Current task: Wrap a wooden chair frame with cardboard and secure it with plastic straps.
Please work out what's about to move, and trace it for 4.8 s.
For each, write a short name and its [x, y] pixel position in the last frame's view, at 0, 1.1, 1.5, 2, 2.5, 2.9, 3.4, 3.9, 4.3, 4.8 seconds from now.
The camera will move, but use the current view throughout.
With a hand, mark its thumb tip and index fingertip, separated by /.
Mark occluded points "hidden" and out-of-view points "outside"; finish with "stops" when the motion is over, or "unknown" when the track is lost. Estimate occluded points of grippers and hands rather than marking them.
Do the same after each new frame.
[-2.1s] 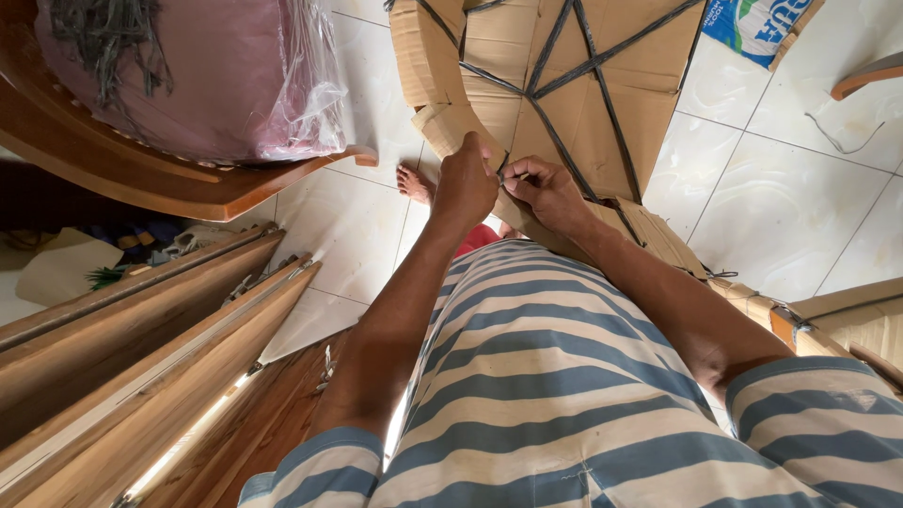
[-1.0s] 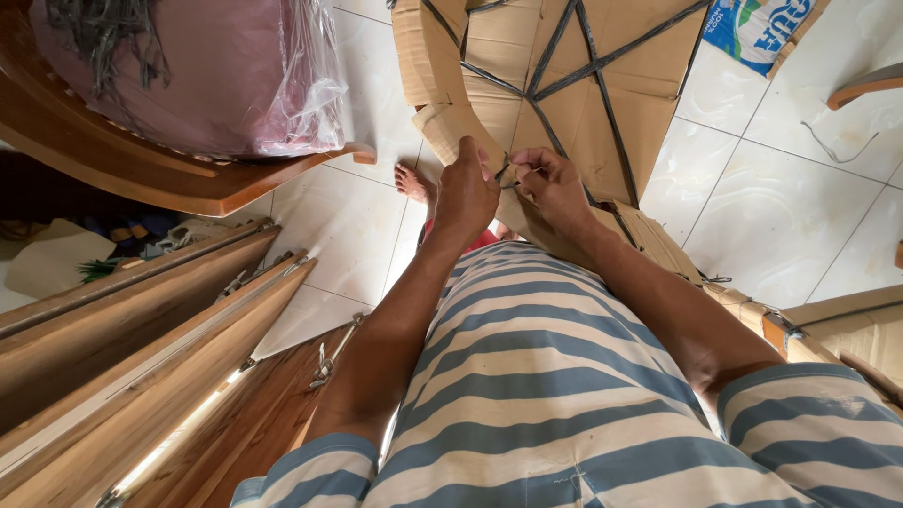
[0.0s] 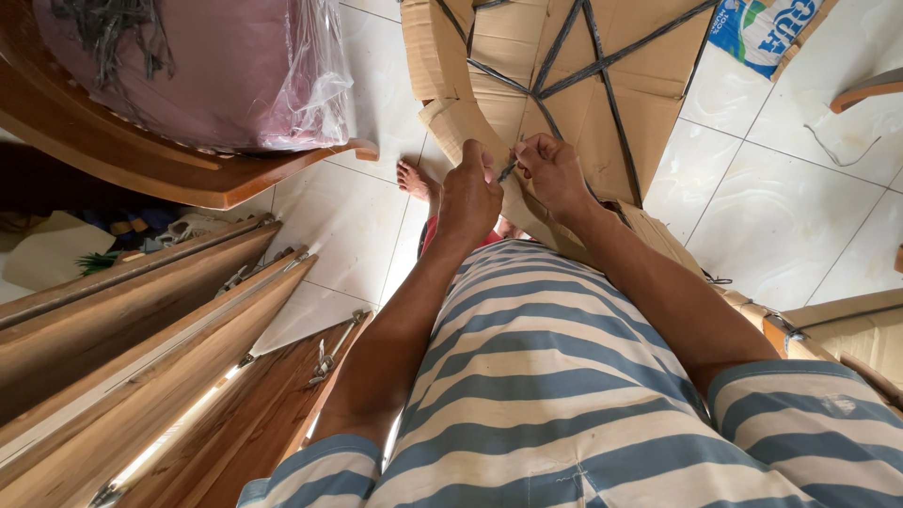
left hand: [491, 182]/[489, 163] [491, 185]/[488, 165] [491, 185]/[498, 176] [504, 181]/[500, 179] [504, 178]/[498, 179] [503, 179]/[496, 181] [502, 181]/[496, 183] [502, 177]/[495, 181] [502, 181]/[495, 182] [509, 172]/[507, 163]
right hand: [517, 145]/[516, 158] [513, 165]/[513, 173] [521, 158]/[517, 169] [522, 158]/[519, 169] [525, 156]/[522, 167] [525, 137]/[514, 154] [523, 131]/[523, 148] [530, 125]/[529, 142] [528, 120]/[529, 136] [535, 121]/[517, 136]

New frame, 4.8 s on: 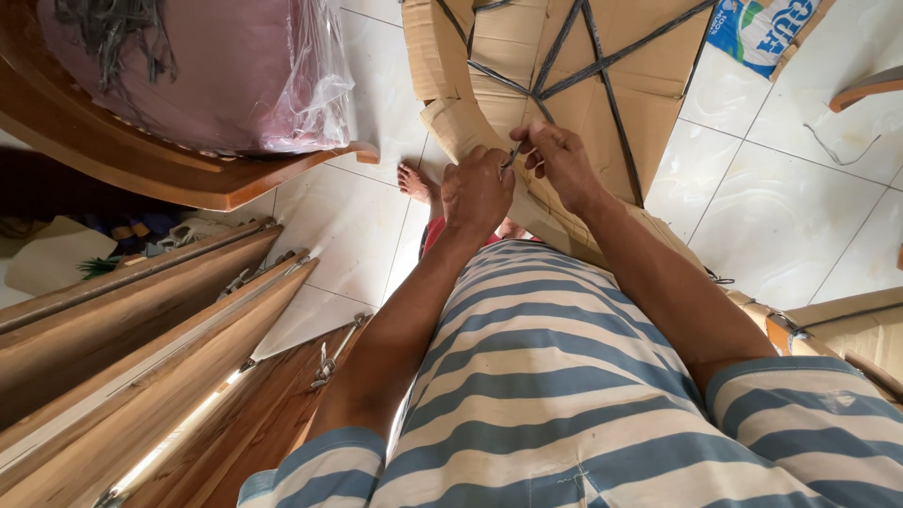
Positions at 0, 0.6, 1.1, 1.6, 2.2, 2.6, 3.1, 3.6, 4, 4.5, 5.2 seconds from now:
left hand: [509, 173]/[507, 164] [507, 170]/[508, 164] [510, 171]/[507, 168] [509, 172]/[504, 171] [507, 171]/[504, 167] [509, 170]/[505, 167] [509, 172]/[503, 169] [510, 172]/[505, 169] [509, 173]/[505, 168] [458, 202]/[458, 187] [486, 267]/[483, 264]
right hand: [535, 121]/[517, 137] [529, 120]/[519, 130] [509, 155]/[513, 161] [521, 139]/[519, 151] [532, 126]/[528, 143] [534, 124]/[528, 142] [510, 153]/[509, 158] [512, 152]/[516, 168] [515, 146]/[516, 165] [543, 172]/[534, 181] [549, 194]/[541, 191]

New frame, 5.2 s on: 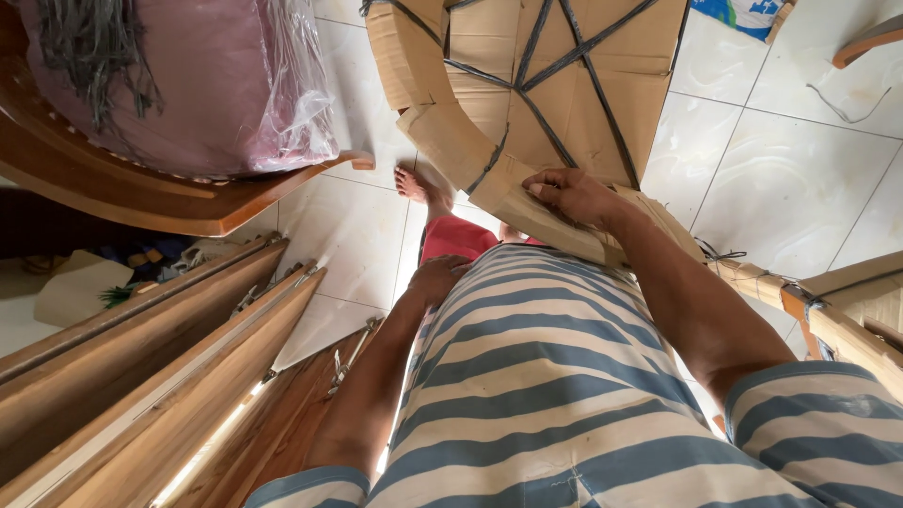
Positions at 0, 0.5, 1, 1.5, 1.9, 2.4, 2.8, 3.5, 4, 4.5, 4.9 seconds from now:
dark grey plastic strap: hidden hidden hidden hidden hidden hidden hidden outside [49, 61] [151, 180] [250, 170]
left hand: [480, 265]/[478, 261] [424, 260]/[422, 249] [224, 193]/[227, 208] [170, 226]/[177, 222] [160, 206]/[147, 216] [129, 191]/[124, 211] [143, 194]/[131, 216] [150, 194]/[140, 212] [137, 193]/[124, 212] [152, 172]/[193, 165] [239, 148]/[287, 161]
right hand: [533, 186]/[526, 184] [523, 184]/[522, 188] [530, 183]/[529, 187] [533, 180]/[530, 185] [485, 64]/[490, 66] outside outside outside [90, 82]/[86, 90] [190, 203]/[199, 222] [296, 179]/[295, 202]

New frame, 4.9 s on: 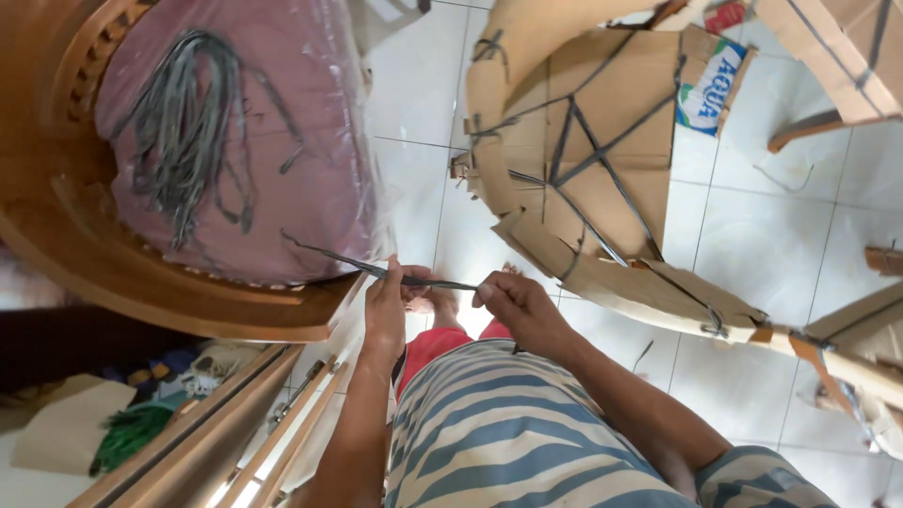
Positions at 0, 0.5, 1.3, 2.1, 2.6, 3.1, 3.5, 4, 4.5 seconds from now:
dark grey plastic strap: [416, 281] [535, 277] [550, 294] [543, 289] [579, 289] [689, 328] [637, 327] [618, 302] [608, 302]
left hand: [391, 262]/[426, 269] [443, 263]/[463, 285] [519, 269]/[532, 294] [575, 284]/[579, 316] [615, 279]/[617, 316] [690, 356]/[664, 373] [590, 368]/[576, 381] [555, 335]/[555, 333] [568, 328]/[561, 330]
right hand: [483, 286]/[477, 306] [709, 261]/[696, 281] [723, 242]/[706, 261] [584, 330]/[586, 275] [608, 326]/[607, 276] [698, 306]/[695, 289] [660, 279]/[656, 265] [600, 259]/[596, 262] [582, 248]/[582, 256]

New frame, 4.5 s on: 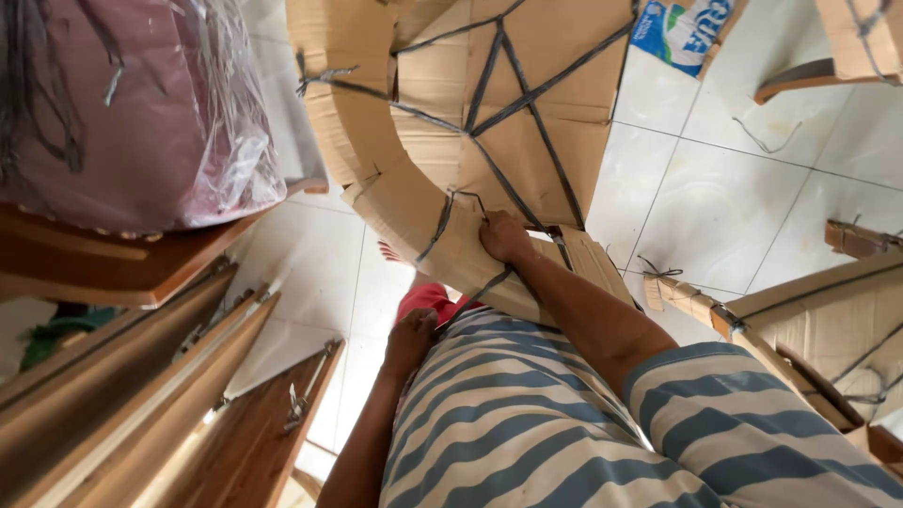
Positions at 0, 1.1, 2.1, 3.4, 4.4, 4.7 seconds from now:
dark grey plastic strap: [494, 282] [489, 287] [483, 265] [477, 275] [475, 286] [469, 288]
left hand: [437, 311]/[436, 309] [427, 293]/[425, 280] [460, 273]/[462, 275] [473, 298]/[473, 286] [470, 293]/[476, 287] [448, 287]/[457, 287]
right hand: [480, 218]/[485, 224] [438, 215]/[454, 222] [482, 233]/[476, 226] [501, 291]/[487, 285] [483, 285]/[466, 282] [486, 280]/[476, 286]

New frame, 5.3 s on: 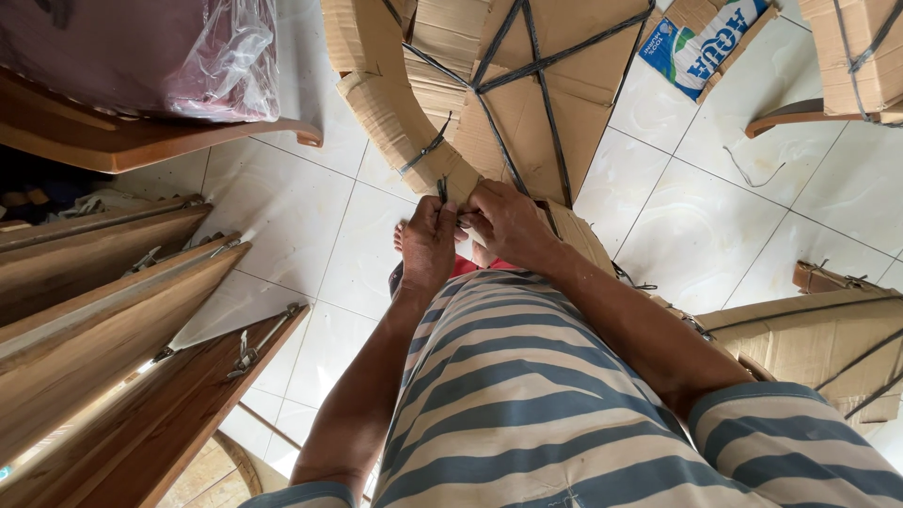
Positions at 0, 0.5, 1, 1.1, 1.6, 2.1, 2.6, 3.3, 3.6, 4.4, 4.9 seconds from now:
dark grey plastic strap: [460, 213] [460, 225] [461, 219] [461, 218] [476, 207] [472, 222] [470, 215] [470, 217] [470, 221] [476, 226] [480, 214]
left hand: [448, 202]/[454, 214] [438, 201]/[450, 212] [446, 206]/[455, 216] [447, 206]/[455, 215] [459, 208]/[452, 194] [480, 234]/[467, 223] [472, 234]/[456, 230] [463, 240]/[455, 243] [465, 242]/[460, 245] [456, 255]/[453, 260] [471, 208]/[482, 205]
right hand: [465, 216]/[470, 211] [472, 227]/[455, 222] [472, 232]/[463, 232] [476, 232]/[463, 232] [471, 229]/[475, 233] [476, 223]/[479, 231] [469, 221]/[472, 230] [469, 220]/[473, 228] [470, 219]/[474, 226] [486, 199]/[497, 206] [496, 197]/[502, 207]

